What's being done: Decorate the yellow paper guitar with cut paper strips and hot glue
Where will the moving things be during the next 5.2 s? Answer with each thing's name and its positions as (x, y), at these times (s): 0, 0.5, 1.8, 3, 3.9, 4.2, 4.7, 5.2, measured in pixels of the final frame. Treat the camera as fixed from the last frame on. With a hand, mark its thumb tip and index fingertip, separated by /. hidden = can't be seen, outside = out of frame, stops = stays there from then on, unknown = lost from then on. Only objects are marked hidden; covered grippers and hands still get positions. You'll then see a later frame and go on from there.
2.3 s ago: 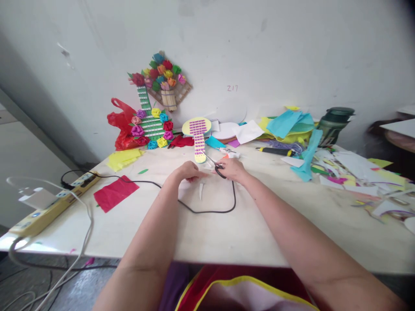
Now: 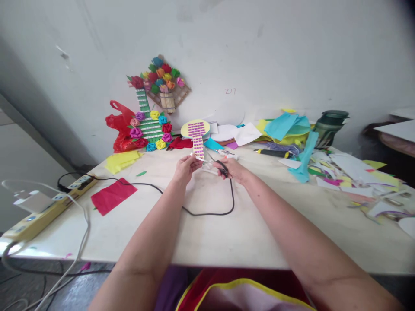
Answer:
right hand: (212, 164)/(214, 168) (211, 167)/(213, 175) (207, 173)/(215, 178) (207, 172)/(216, 177) (206, 174)/(215, 177) stops

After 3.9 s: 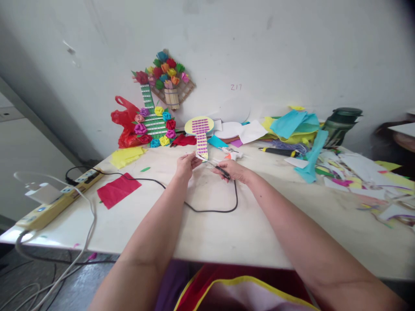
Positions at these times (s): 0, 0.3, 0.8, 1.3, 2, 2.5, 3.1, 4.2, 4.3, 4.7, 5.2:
black-handled scissors: (217, 167) (217, 167) (217, 168) (216, 167) (216, 168) (218, 166) hidden (225, 155) (225, 155) (225, 154) (220, 156)
white paper strip: (201, 158) (201, 158) (200, 157) (199, 158) (199, 158) (199, 157) (213, 162) (213, 164) (213, 164) (213, 163) (196, 158)
left hand: (196, 152)/(197, 154) (196, 152)/(197, 154) (196, 152)/(196, 154) (195, 152)/(195, 153) (195, 152)/(196, 154) (195, 151)/(196, 154) (211, 156)/(211, 160) (213, 167)/(210, 163) (213, 168)/(211, 162) (211, 165)/(210, 161) (196, 161)/(196, 158)

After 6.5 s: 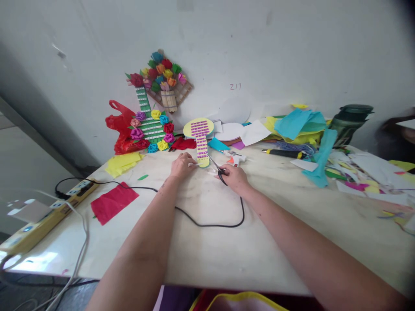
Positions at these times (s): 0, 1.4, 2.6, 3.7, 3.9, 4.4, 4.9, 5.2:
black-handled scissors: (219, 169) (219, 169) (258, 166) (263, 173) stops
white paper strip: (196, 163) (196, 163) (204, 159) (205, 163) (206, 162) (208, 164) (213, 169) (214, 170)
white paper strip: (211, 174) (211, 174) (211, 174) (211, 174) (211, 174) (218, 163) stops
left hand: (196, 165)/(196, 164) (195, 165)/(196, 164) (207, 157)/(203, 160) (209, 160)/(205, 166) (209, 159)/(205, 165) (210, 161)/(205, 167) (218, 167)/(213, 171) (219, 168)/(214, 172)
right hand: (216, 176)/(218, 169) (218, 174)/(219, 168) (256, 170)/(258, 166) (223, 173)/(226, 170) (223, 176)/(224, 175) (224, 171)/(221, 170) (217, 173)/(220, 172) (216, 174)/(220, 173)

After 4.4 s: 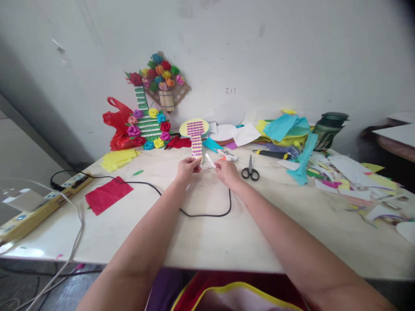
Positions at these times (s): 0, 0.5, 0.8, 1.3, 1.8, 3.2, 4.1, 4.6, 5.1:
black-handled scissors: (250, 170) (250, 170) (250, 170) (250, 170) (250, 170) (250, 170) (243, 151) (225, 161) (215, 165)
left hand: (203, 158)/(198, 163) (210, 164)/(205, 167) (210, 165)/(206, 169) (211, 164)/(206, 168) (211, 163)/(207, 166) (211, 161)/(210, 164) (208, 160)/(208, 163) (205, 160)/(206, 163) (205, 158)/(205, 162)
right hand: (216, 169)/(213, 167) (208, 169)/(212, 169) (208, 170)/(211, 170) (207, 172)/(210, 172) (208, 169)/(208, 171) (253, 169)/(252, 167) (242, 157)/(241, 150) (216, 164)/(218, 162) (207, 165)/(211, 170)

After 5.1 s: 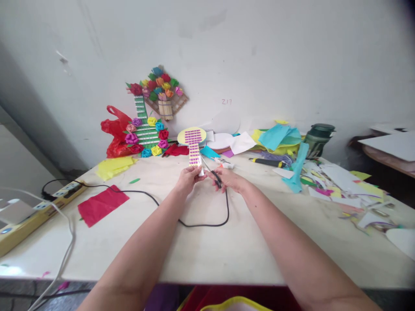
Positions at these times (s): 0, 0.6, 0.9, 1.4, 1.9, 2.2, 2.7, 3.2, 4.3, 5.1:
black-handled scissors: (213, 174) (215, 167) (218, 166) (221, 161) (218, 166) (213, 173) (211, 174) (211, 174) (211, 174) (215, 174)
white paper strip: (200, 168) (201, 167) (204, 169) (210, 176) (205, 171) (202, 168) (202, 166) (201, 168) (199, 173) (202, 176)
white paper strip: (201, 165) (202, 165) (206, 166) (212, 172) (207, 168) (203, 165) (203, 164) (202, 165) (201, 171) (203, 174)
left hand: (203, 167)/(203, 170) (204, 166)/(203, 170) (208, 169)/(207, 172) (215, 176)/(214, 179) (209, 171)/(208, 174) (205, 167)/(205, 171) (206, 167)/(206, 171) (205, 168)/(206, 171) (201, 170)/(202, 171) (204, 174)/(205, 177)
right hand: (205, 173)/(209, 178) (207, 171)/(212, 170) (210, 169)/(214, 165) (215, 168)/(217, 161) (211, 168)/(215, 167) (205, 173)/(210, 175) (202, 175)/(208, 176) (204, 176)/(208, 178) (203, 177)/(209, 178) (210, 176)/(215, 179)

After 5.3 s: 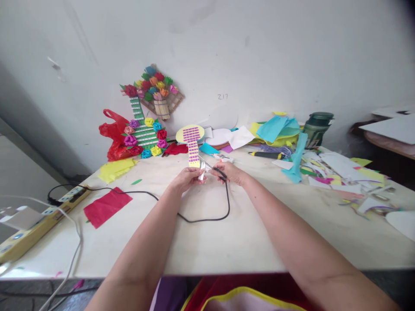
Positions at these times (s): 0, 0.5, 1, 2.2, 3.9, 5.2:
black-handled scissors: (213, 169) (212, 167) (213, 165) (211, 167) hidden (204, 171)
white paper strip: (202, 173) (201, 170) (204, 166) (202, 167) (198, 164) (195, 160)
white paper strip: (203, 170) (203, 168) (206, 165) (204, 168) (199, 162) (196, 158)
left hand: (204, 171)/(204, 174) (203, 168)/(204, 170) (206, 165)/(206, 167) (202, 163)/(202, 167) (200, 163)/(198, 162) (196, 162)/(192, 161)
right hand: (208, 173)/(213, 174) (204, 175)/(209, 168) stops

